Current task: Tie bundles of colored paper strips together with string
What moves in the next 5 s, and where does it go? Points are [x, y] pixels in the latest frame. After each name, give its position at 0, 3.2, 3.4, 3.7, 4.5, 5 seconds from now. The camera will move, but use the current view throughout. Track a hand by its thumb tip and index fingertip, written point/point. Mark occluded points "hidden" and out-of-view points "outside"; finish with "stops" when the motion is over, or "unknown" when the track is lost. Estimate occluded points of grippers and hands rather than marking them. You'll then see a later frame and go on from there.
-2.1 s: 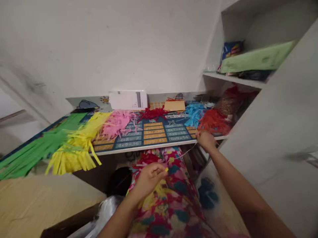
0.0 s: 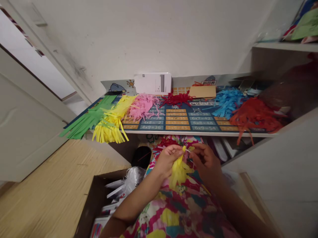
yellow paper tassel: [179, 170] hidden [176, 164] stops
light green fringed paper tassel: hidden [97, 104] [109, 91] [150, 115] [174, 113] [161, 105]
white string: [189, 150] hidden hidden [226, 155] stops
left hand: [185, 152]/[181, 150] [94, 88]/[93, 88] [111, 77]/[113, 73] [156, 95]/[155, 97] [157, 114]/[163, 102] [144, 100]/[154, 95]

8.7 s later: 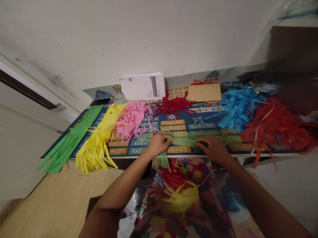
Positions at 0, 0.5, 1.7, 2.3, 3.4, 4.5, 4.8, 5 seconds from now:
light green fringed paper tassel: [184, 141] [184, 140] [187, 136] [183, 134] stops
left hand: [172, 140]/[172, 141] [174, 137]/[172, 141] [178, 137]/[176, 139] [175, 138]/[179, 135] [173, 134]/[171, 136] stops
right hand: [197, 142]/[195, 143] [194, 135]/[196, 139] [197, 132]/[201, 132] [194, 140]/[190, 138] [193, 133]/[196, 135] stops

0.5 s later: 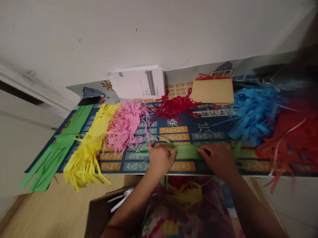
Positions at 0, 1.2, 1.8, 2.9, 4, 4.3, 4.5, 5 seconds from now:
light green fringed paper tassel: [187, 153] [191, 150] [186, 148] [185, 146] [185, 144] stops
left hand: [175, 149]/[173, 154] [180, 153]/[178, 153] [177, 154]/[182, 149] [174, 145]/[171, 148] [173, 144]/[172, 147] [173, 144]/[172, 146] [173, 143]/[172, 145] [184, 149]/[180, 147]
right hand: [199, 147]/[201, 152] [203, 143]/[208, 143] [199, 155]/[195, 152] [197, 143]/[201, 146] [198, 142]/[198, 144] [198, 142]/[199, 144] [198, 142]/[199, 144] [190, 142]/[192, 145]

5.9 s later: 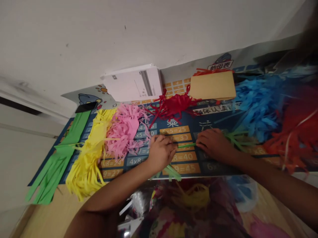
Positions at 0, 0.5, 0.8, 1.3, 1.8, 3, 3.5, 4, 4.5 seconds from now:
light green fringed paper tassel: [186, 145] [186, 145] [187, 145] [209, 177] [193, 178] [173, 193] outside outside outside
left hand: [177, 147]/[177, 147] [176, 147]/[175, 146] [182, 149]/[183, 149] [192, 176]/[197, 176] [192, 170]/[194, 170] [174, 183]/[173, 184] outside outside outside
right hand: [197, 142]/[199, 145] [196, 141]/[196, 142] [191, 144]/[191, 146] [197, 173]/[193, 171] [193, 167]/[198, 169] [192, 158]/[192, 157] [190, 232]/[187, 226] outside outside

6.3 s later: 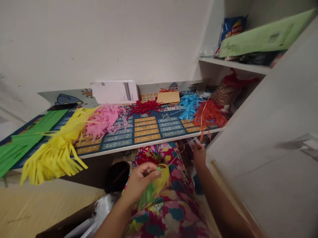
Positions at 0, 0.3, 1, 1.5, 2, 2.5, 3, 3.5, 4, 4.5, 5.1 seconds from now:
light green fringed paper tassel: [148, 192] [154, 189] [169, 182] [172, 185] [165, 191] [162, 199] [166, 189] [171, 186] [164, 186] [163, 189] [161, 198]
white string: [183, 148] [190, 142] [182, 147] [185, 156] [180, 161] [184, 174] [205, 164] [180, 161] [170, 165] [170, 169] hidden
left hand: [163, 171]/[159, 173] [164, 161]/[162, 163] [178, 161]/[172, 163] [179, 170]/[173, 170] [172, 176]/[165, 178] [175, 185]/[167, 188] [174, 173]/[170, 172] [173, 166]/[167, 164] [165, 165]/[161, 167] [168, 170]/[163, 167] [170, 172]/[170, 173]
right hand: [191, 141]/[192, 141] [185, 145]/[185, 147] [180, 155]/[178, 161] [187, 159]/[180, 163] [206, 147]/[204, 147] [222, 148]/[218, 148] [230, 159]/[222, 159] [191, 158]/[186, 155] [176, 166]/[174, 167] [174, 167]/[172, 169] [170, 174]/[165, 168]

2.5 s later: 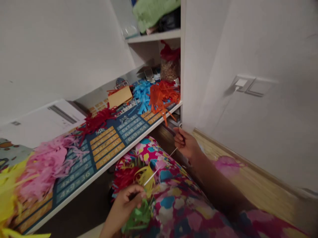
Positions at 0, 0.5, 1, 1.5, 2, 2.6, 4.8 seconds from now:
light green fringed paper tassel: [139, 216] [140, 201] [140, 199] [129, 207] [131, 209] [132, 220] [123, 213]
white string: [160, 168] [174, 146] [146, 162] [132, 177] [134, 180] hidden [151, 167]
left hand: [148, 191]/[145, 197] [144, 179]/[143, 178] [136, 177]/[134, 175] [125, 183]/[127, 183] [130, 184]/[130, 181] [134, 185]/[138, 183] [157, 174]/[159, 176]
right hand: [177, 128]/[174, 129] [186, 134]/[183, 137] [152, 155]/[148, 154] [137, 175]/[138, 175] [136, 177]/[138, 178] [137, 185]/[133, 181] [148, 169]/[159, 169]

